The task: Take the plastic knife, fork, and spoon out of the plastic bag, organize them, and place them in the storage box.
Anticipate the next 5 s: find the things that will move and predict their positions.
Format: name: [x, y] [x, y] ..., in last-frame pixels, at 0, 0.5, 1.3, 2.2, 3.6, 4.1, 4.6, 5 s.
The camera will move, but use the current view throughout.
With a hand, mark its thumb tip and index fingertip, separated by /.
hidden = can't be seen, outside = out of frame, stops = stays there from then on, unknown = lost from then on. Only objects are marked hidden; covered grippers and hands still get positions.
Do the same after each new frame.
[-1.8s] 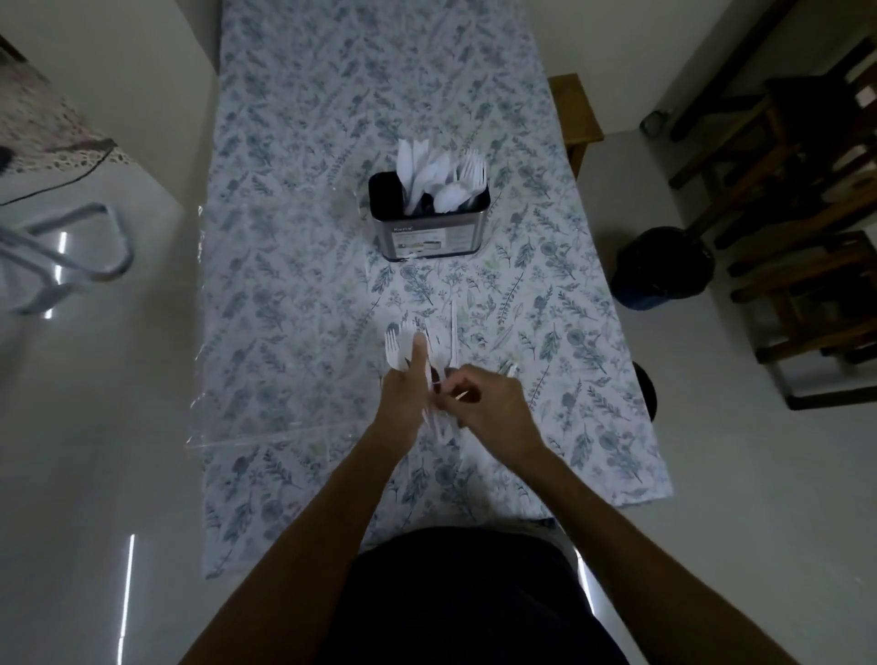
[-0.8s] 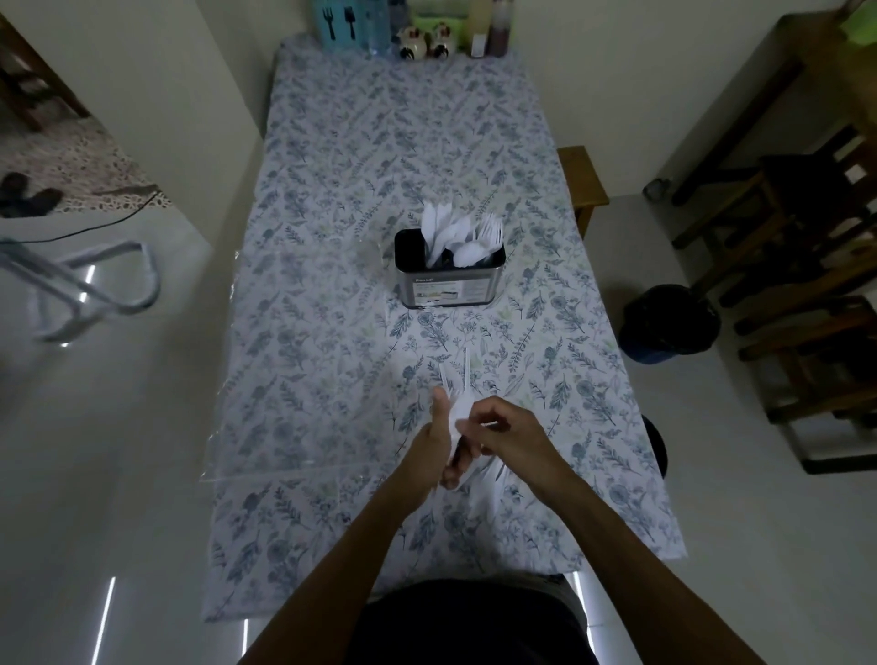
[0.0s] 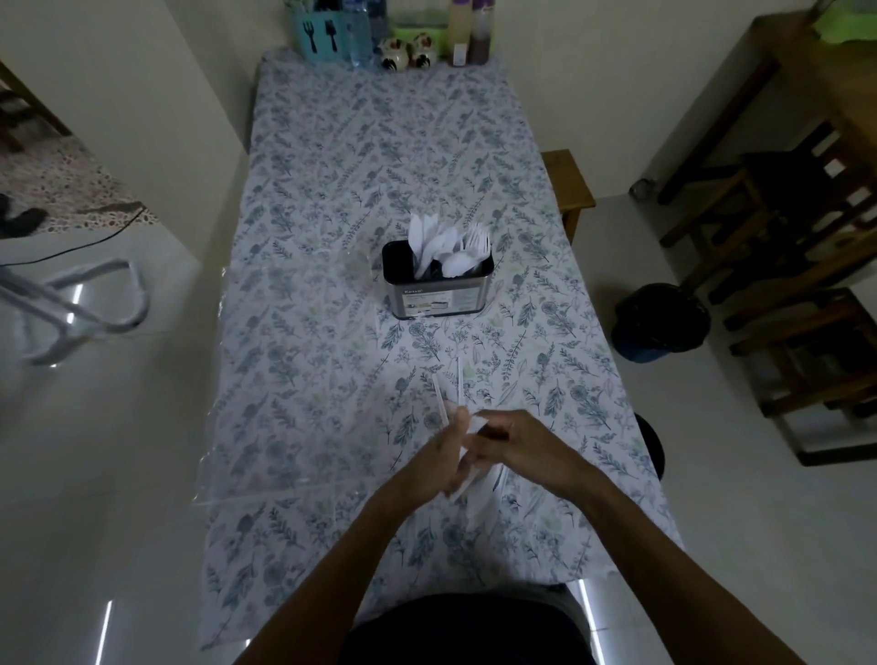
bunch of white plastic forks: [470, 431] [501, 206] [475, 242] stops
bunch of white plastic knives: [484, 491] [484, 491] [484, 491] [456, 468] [398, 497] [418, 479] [382, 476] [394, 419]
white plastic knife: [441, 403] [441, 403] [441, 403] [441, 403] [441, 403] [420, 464] hidden hidden
white plastic knife: [460, 388] [460, 388] [460, 388] [460, 388] [460, 388] [460, 388] [444, 442] [458, 438]
left hand: [469, 407]/[489, 453] [505, 221]/[491, 214] [492, 291]/[450, 227] [449, 440]/[463, 460] [415, 450]/[417, 468] [432, 431]/[440, 447] [401, 431]/[395, 442] [365, 359]/[374, 372]
right hand: [467, 437]/[458, 441] [517, 184]/[516, 194] [512, 303]/[533, 274] [472, 488]/[469, 476] [479, 428]/[459, 402] [441, 476]/[448, 488] [467, 458]/[474, 447] [479, 408]/[458, 417]

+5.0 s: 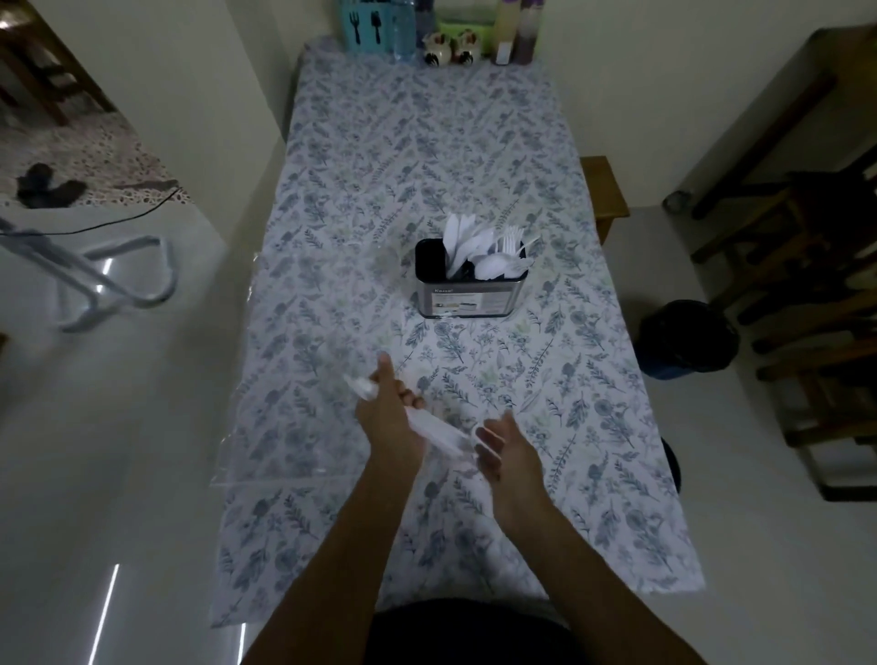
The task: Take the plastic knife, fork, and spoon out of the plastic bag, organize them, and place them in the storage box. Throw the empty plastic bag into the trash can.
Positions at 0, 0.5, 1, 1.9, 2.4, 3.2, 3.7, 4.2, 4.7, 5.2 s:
bunch of white plastic knives: [415, 418] [476, 298] [451, 224] [447, 237] [459, 242] [459, 242] [459, 242] [459, 242] [459, 242] hidden
clear plastic bag: [312, 370] [312, 370] [312, 370] [312, 370] [312, 370] [355, 464] [230, 258] [448, 459] [723, 460] [810, 455]
left hand: [393, 356]/[400, 369] [481, 335]/[465, 303] [467, 237]/[446, 242] [478, 277]/[444, 229] [308, 370]/[273, 364] [290, 446]/[299, 451] outside [357, 420]/[347, 381] [553, 382]/[593, 389] [695, 408]/[701, 387]
right hand: [504, 415]/[481, 422] [448, 308]/[452, 301] [435, 200]/[473, 199] [433, 226]/[468, 182] [415, 383]/[426, 382] [454, 421]/[447, 420] [515, 178]/[480, 144] [542, 449]/[555, 368] [808, 468]/[805, 433] [851, 521]/[838, 504]

